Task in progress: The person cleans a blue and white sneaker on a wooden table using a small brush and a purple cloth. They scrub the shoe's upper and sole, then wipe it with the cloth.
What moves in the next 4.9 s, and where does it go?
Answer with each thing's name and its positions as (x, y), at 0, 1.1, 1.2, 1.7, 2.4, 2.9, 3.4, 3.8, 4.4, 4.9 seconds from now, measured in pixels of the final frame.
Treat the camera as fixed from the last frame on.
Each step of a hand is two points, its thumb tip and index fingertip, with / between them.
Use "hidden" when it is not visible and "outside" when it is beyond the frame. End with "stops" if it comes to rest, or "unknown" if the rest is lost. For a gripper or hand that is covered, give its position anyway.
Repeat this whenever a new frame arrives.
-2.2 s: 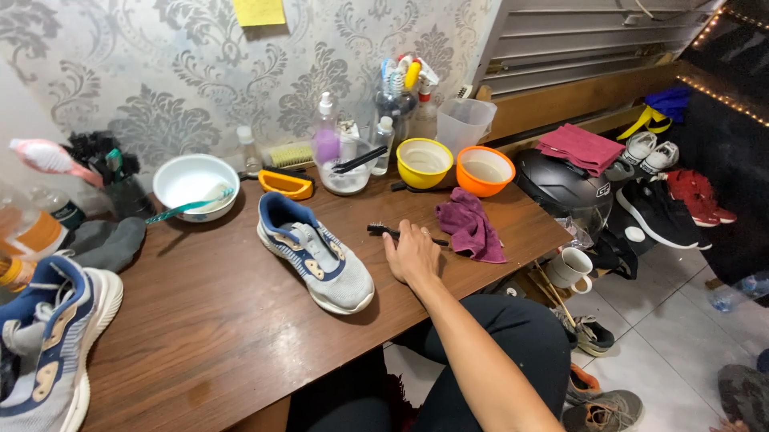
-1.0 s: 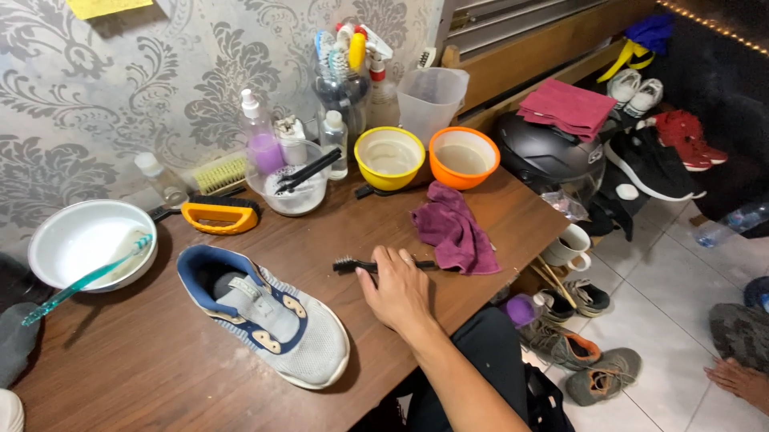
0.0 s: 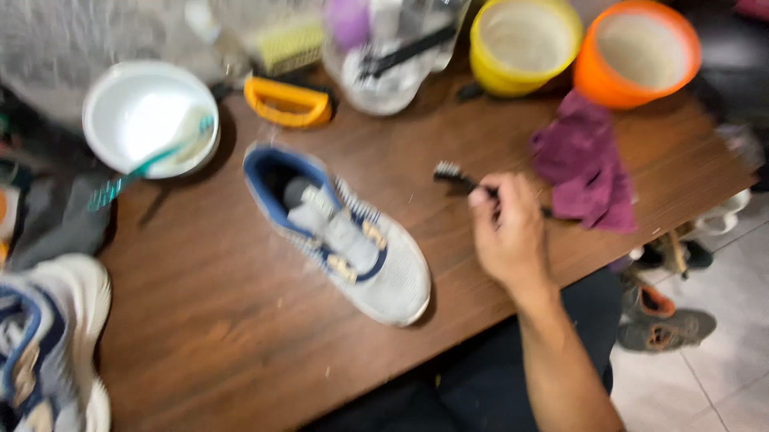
blue and white sneaker without laces: (340, 236) (339, 204) (343, 190) (347, 188) (346, 189) (346, 191) (345, 197) (342, 214) (336, 217) (338, 220)
small black brush: (490, 192) (511, 234) (514, 235) (533, 223) (517, 237) (522, 232) (523, 230) (564, 211) (570, 238) (564, 210)
purple cloth: (584, 166) (584, 166) (584, 166) (584, 166) (584, 166) (584, 166) (584, 166) (584, 166) (568, 175) (521, 226)
right hand: (475, 191)/(482, 189) (482, 235)/(495, 247) (486, 234)/(497, 248) (497, 211)/(514, 244) (478, 222)/(496, 256) (487, 213)/(505, 249) (492, 216)/(506, 250) (548, 186)/(549, 219) (539, 217)/(544, 214) (528, 186)/(531, 172)

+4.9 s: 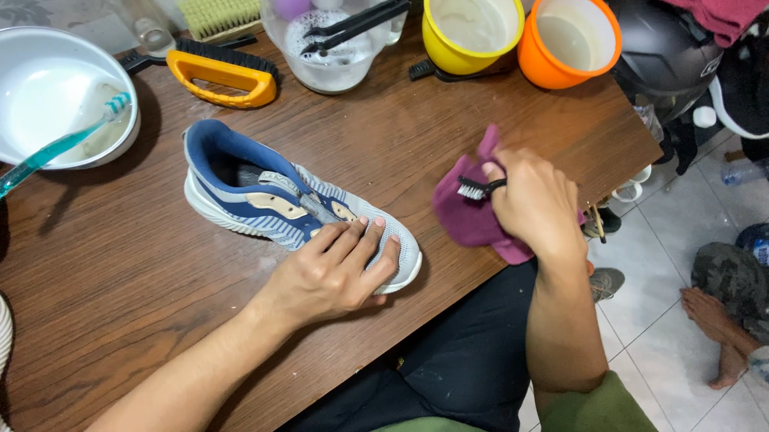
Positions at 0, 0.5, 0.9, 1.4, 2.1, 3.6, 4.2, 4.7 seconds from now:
small black brush: (517, 188) (522, 169) (556, 203) (624, 269) (605, 243) (475, 221) (486, 211) (479, 216)
left hand: (397, 300)/(393, 241) (396, 303)/(393, 243) (401, 302)/(395, 241) (408, 299)/(396, 235) (410, 296)/(395, 233) (385, 241)/(392, 232) stops
right hand: (485, 167)/(485, 153) (511, 158)/(481, 110) (555, 197)/(521, 150) (609, 252)/(594, 239) (579, 203)/(577, 201) (430, 213)/(464, 254) stops

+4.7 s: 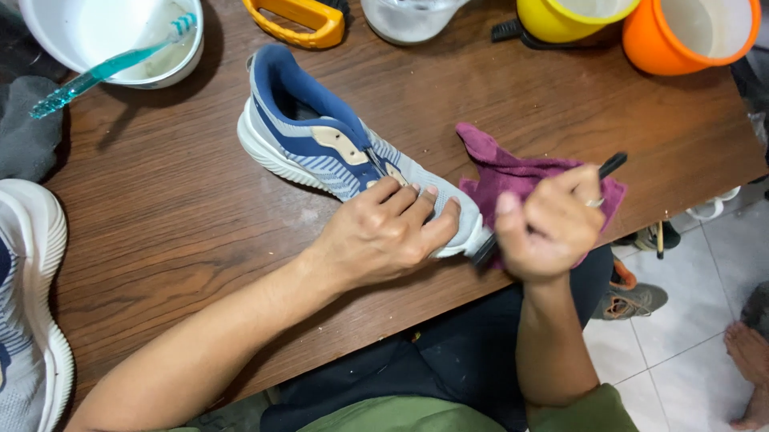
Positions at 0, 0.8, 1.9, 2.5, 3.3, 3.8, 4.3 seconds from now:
blue and white sneaker without laces: (354, 158) (353, 157) (323, 200) (323, 211) (317, 203) (326, 199) (362, 251)
small black brush: (549, 210) (558, 213) (573, 193) (638, 239) (506, 289) (514, 262) (619, 303)
purple cloth: (523, 186) (523, 186) (523, 186) (523, 186) (478, 200) (479, 208) (571, 232)
left hand: (444, 222)/(447, 211) (443, 217)/(448, 207) (425, 228)/(430, 220) (445, 249)/(433, 220) (452, 250)/(429, 215) (453, 245)/(432, 214) (453, 330)/(455, 238)
right hand: (499, 198)/(525, 243) (507, 194)/(530, 240) (543, 170)/(545, 219) (602, 215)/(603, 208) (481, 246)/(475, 237) (498, 232)/(488, 232) (635, 231)/(600, 251)

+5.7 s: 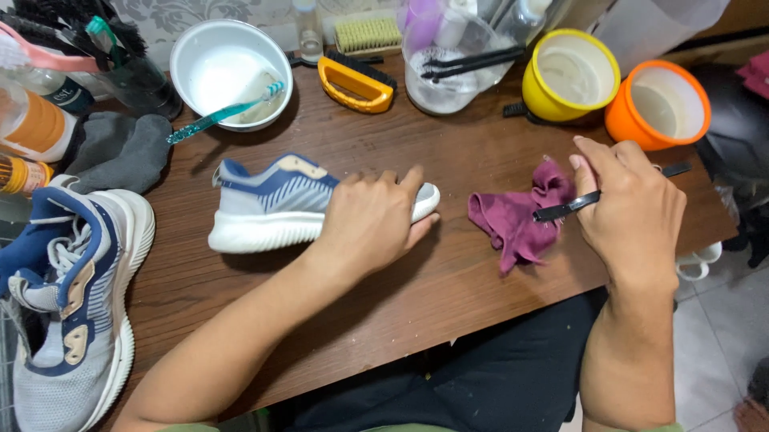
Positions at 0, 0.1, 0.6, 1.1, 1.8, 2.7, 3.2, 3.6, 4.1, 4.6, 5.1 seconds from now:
blue and white sneaker without laces: (315, 206) (311, 197) (333, 194) (331, 190) (342, 199) (351, 181) (351, 173) (350, 176) (346, 174) (350, 173) (345, 175)
small black brush: (608, 194) (599, 179) (493, 63) (517, 45) (483, 152) (457, 153) (454, 194) (452, 200) (469, 172) (485, 182) (486, 173)
left hand: (434, 221)/(409, 181) (434, 231)/(418, 150) (341, 229)/(361, 162) (358, 231)/(374, 157) (384, 215)/(405, 171) (405, 191)/(407, 141) stops
right hand: (572, 163)/(575, 147) (572, 139)/(576, 144) (485, 89)/(466, 78) (500, 59)/(475, 38) (460, 134)/(475, 156) (443, 144)/(443, 153) (431, 179)/(427, 179) (421, 196)/(420, 185) (449, 153)/(473, 118) (474, 151)/(507, 130) (480, 174)/(561, 161)

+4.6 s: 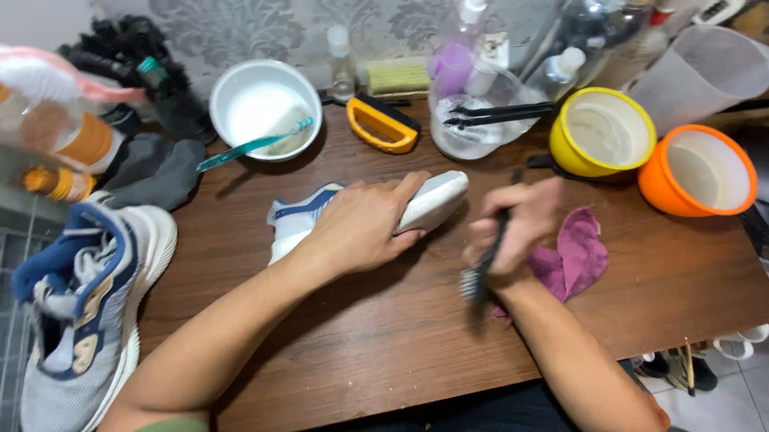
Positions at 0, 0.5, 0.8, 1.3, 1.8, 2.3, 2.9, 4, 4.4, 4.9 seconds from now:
blue and white sneaker without laces: (361, 216) (355, 218) (355, 219) (362, 232) (365, 237) (355, 230) (354, 229) (352, 235) stops
small black brush: (495, 240) (497, 230) (485, 232) (528, 184) (510, 185) (523, 188) (517, 190) (504, 207) (521, 187) (512, 201)
left hand: (414, 237)/(419, 187) (411, 237)/(415, 189) (413, 237)/(415, 190) (412, 253)/(434, 204) (421, 262)/(430, 213) (411, 242)/(417, 224) (417, 271)/(441, 206) (426, 247)/(429, 196) (425, 243)/(425, 192) (428, 254)/(429, 193)
right hand: (486, 208)/(521, 189) (492, 230)/(575, 229) (471, 211)/(494, 170) (503, 162)/(516, 161) (497, 186)/(499, 191) (488, 179)/(510, 199) (479, 179)/(505, 202) (475, 174)/(492, 214) (486, 160)/(501, 201) (484, 170)/(503, 215)

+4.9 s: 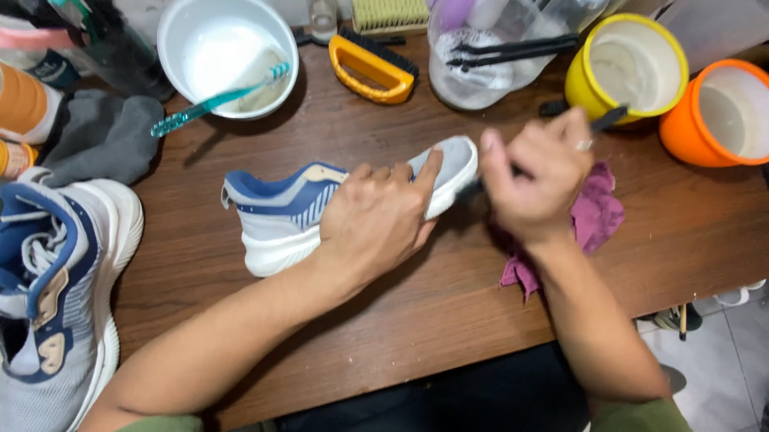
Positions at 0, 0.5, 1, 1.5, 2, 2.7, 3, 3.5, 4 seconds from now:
blue and white sneaker without laces: (346, 206) (347, 208) (347, 208) (353, 202) (356, 211) (389, 232) (381, 230) (381, 226) (380, 223)
small black brush: (535, 158) (551, 139) (529, 159) (551, 149) (548, 148) (573, 133) (573, 121) (552, 124) (548, 137)
left hand: (433, 220)/(435, 150) (430, 223)/(437, 153) (432, 223)/(436, 153) (427, 226)/(402, 169) (400, 191)/(362, 177) (429, 199)/(394, 196) (422, 196)/(389, 191) (419, 195)/(437, 155) (417, 191)/(426, 168)
right hand: (503, 120)/(523, 175) (511, 115)/(530, 166) (490, 145)/(508, 191) (516, 121)/(529, 169) (513, 121)/(526, 166) (519, 125)/(535, 166) (525, 112)/(540, 156) (515, 105)/(531, 151) (508, 124)/(530, 171)

